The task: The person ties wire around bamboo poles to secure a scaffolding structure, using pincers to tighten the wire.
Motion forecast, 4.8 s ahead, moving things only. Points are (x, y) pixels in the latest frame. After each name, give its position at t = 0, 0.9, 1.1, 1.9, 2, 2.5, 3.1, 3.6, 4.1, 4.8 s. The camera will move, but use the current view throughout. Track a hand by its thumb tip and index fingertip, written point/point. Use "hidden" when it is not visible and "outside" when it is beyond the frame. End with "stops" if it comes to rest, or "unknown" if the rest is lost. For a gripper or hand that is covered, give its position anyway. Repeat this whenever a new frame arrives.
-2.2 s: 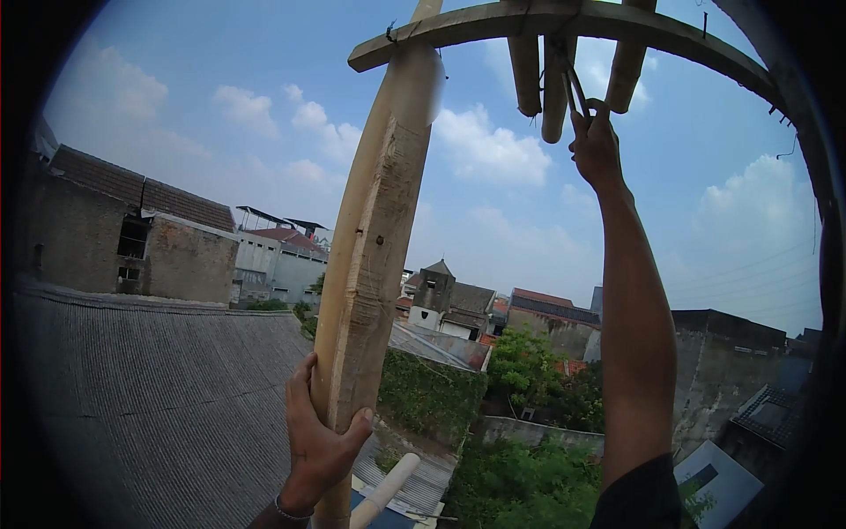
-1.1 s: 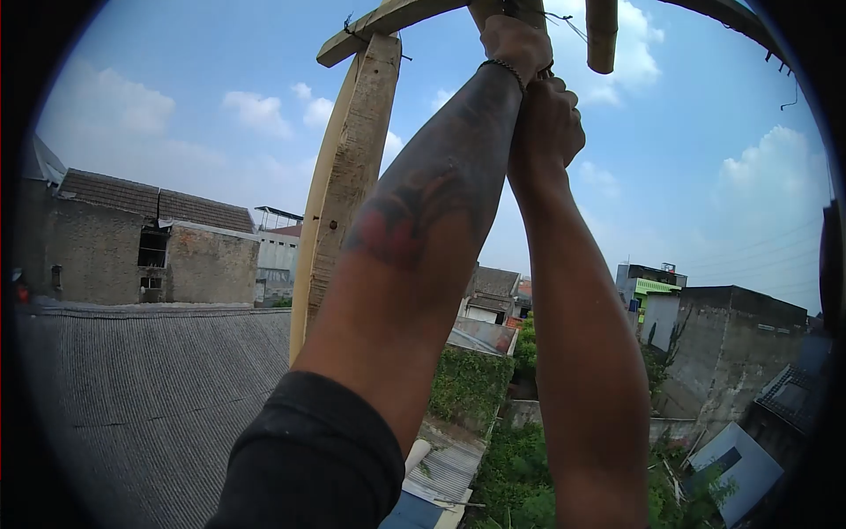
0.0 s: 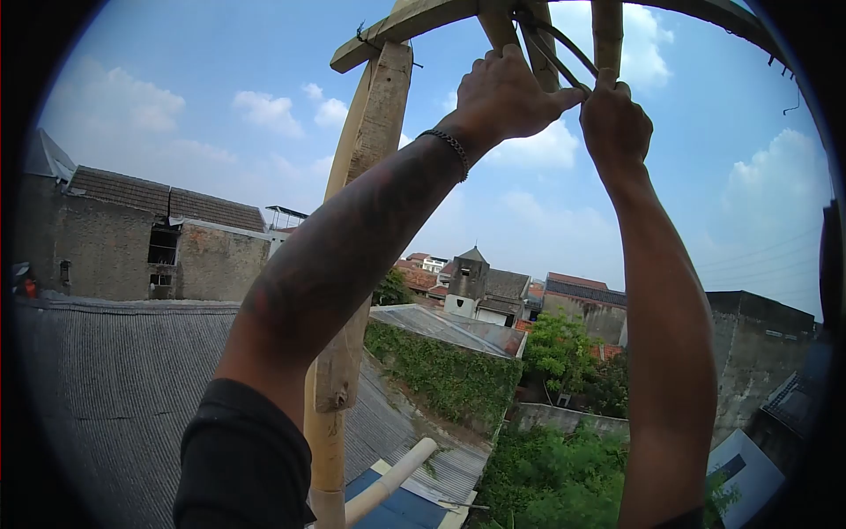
dark metal pincers: (560, 53) (569, 42) (553, 49) (492, 50) (494, 49) (501, 50) (564, 38) (538, 49) (541, 54) (557, 70)
left hand: (566, 100)/(513, 67) (374, 188)/(389, 139) (374, 187)/(389, 140) (382, 180)/(387, 143) (383, 178)/(388, 146) (380, 185)/(389, 147) (377, 182)/(392, 142) (547, 15)/(566, 51) (560, 59)/(545, 59) (586, 65)/(560, 79)
right hand: (590, 91)/(608, 88) (608, 75)/(613, 59) (566, 82)/(579, 103) (468, 72)/(454, 88) (471, 74)/(460, 91) (489, 75)/(477, 101) (586, 52)/(598, 85) (528, 65)/(534, 84) (544, 120)/(566, 116) (548, 102)/(532, 118)

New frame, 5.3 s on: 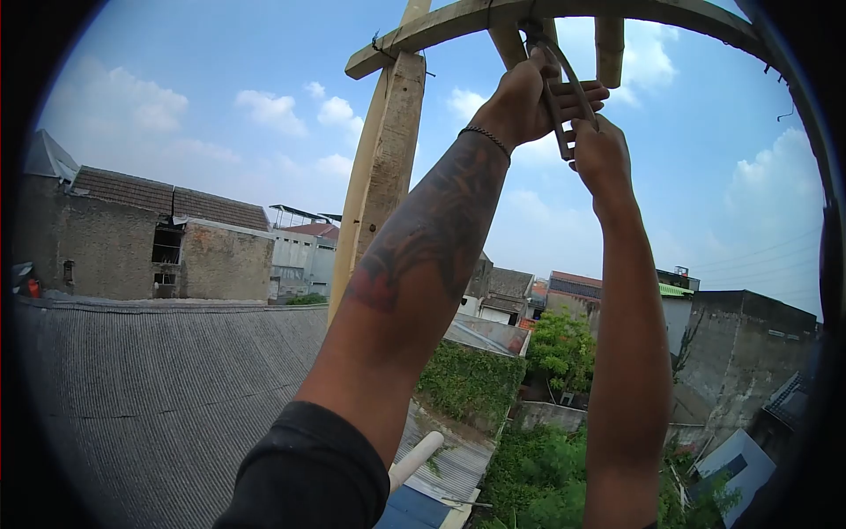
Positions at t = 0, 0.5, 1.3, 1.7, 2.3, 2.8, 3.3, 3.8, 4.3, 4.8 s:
dark metal pincers: (558, 86) (583, 83) (360, 173) (387, 183) (373, 184) (374, 180) (369, 184) stops
left hand: (538, 53)/(571, 74) (577, 69)/(598, 81) (403, 217)/(358, 216) (404, 235)/(368, 213) (390, 231)/(350, 215) (383, 228)/(349, 218) (377, 233)/(344, 221) stops
right hand: (580, 121)/(569, 131) (627, 138)/(630, 139) (501, 18)/(528, 33) outside/(535, 19) outside outside outside outside (511, 92)/(511, 89) (362, 349)/(406, 319)

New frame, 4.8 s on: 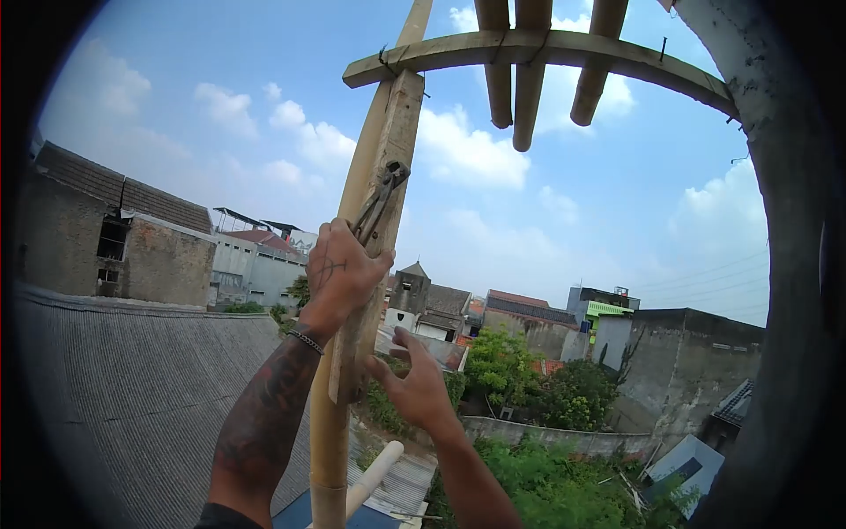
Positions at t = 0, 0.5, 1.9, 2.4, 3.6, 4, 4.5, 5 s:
long bamboo pole: (598, 66) (611, 0) (568, 40) (568, 40) hidden hidden hidden hidden
right hand: (368, 359)/(401, 331) outside (572, 11)/(580, 9) (369, 372)/(360, 348) (373, 355)/(372, 329) (367, 362)/(356, 329) (357, 386)/(330, 345) outside

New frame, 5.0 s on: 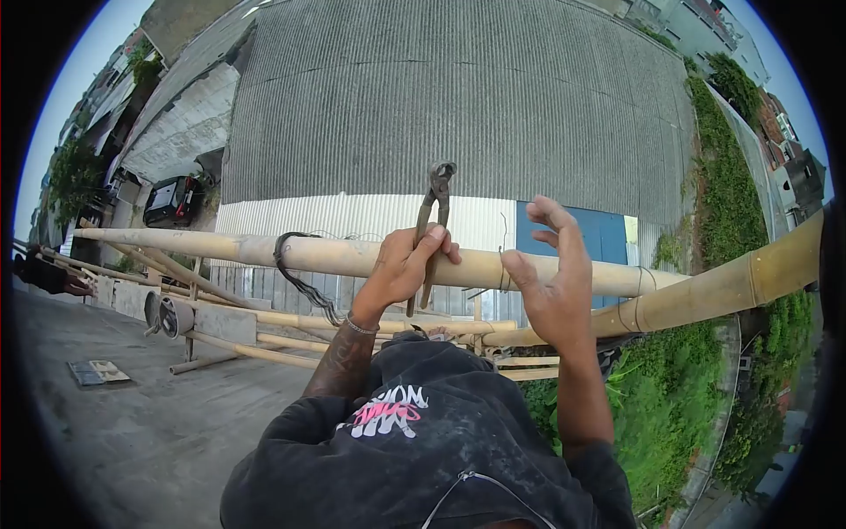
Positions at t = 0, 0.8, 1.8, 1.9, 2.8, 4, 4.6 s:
dark metal pincers: (430, 231) (634, 346) (689, 257) (691, 254) (638, 283) (645, 285) (636, 299)
left hand: (439, 229)/(445, 255) (634, 336)/(645, 322) (670, 272)/(671, 264) (677, 274)/(678, 265) (686, 295)/(684, 279) (653, 287)/(651, 276) (619, 269)/(614, 260)
right hand: (504, 257)/(542, 204) (665, 332)/(678, 330) (698, 252)/(728, 252) (696, 252)/(738, 254) (641, 293)/(664, 295) (615, 289)/(625, 291) (566, 281)/(577, 275)

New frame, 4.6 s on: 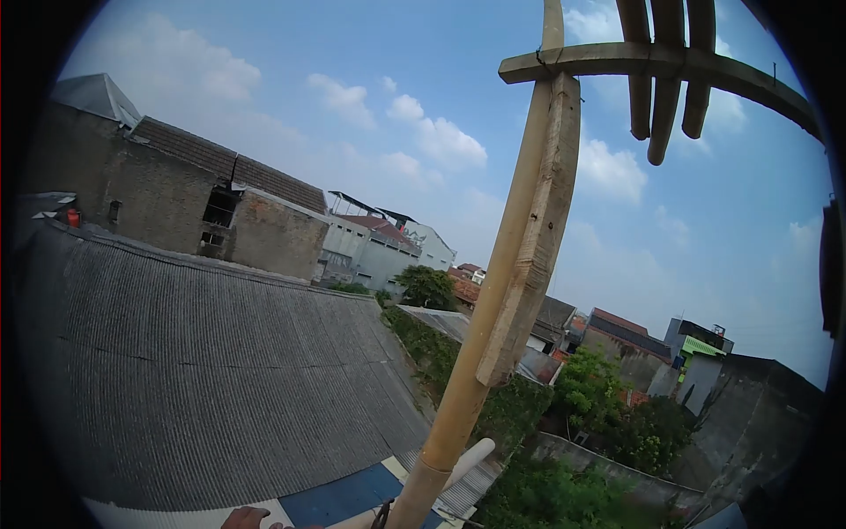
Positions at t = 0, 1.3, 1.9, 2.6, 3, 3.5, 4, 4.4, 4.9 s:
right hand: outside outside (275, 526)/(281, 525) outside outside outside outside outside outside

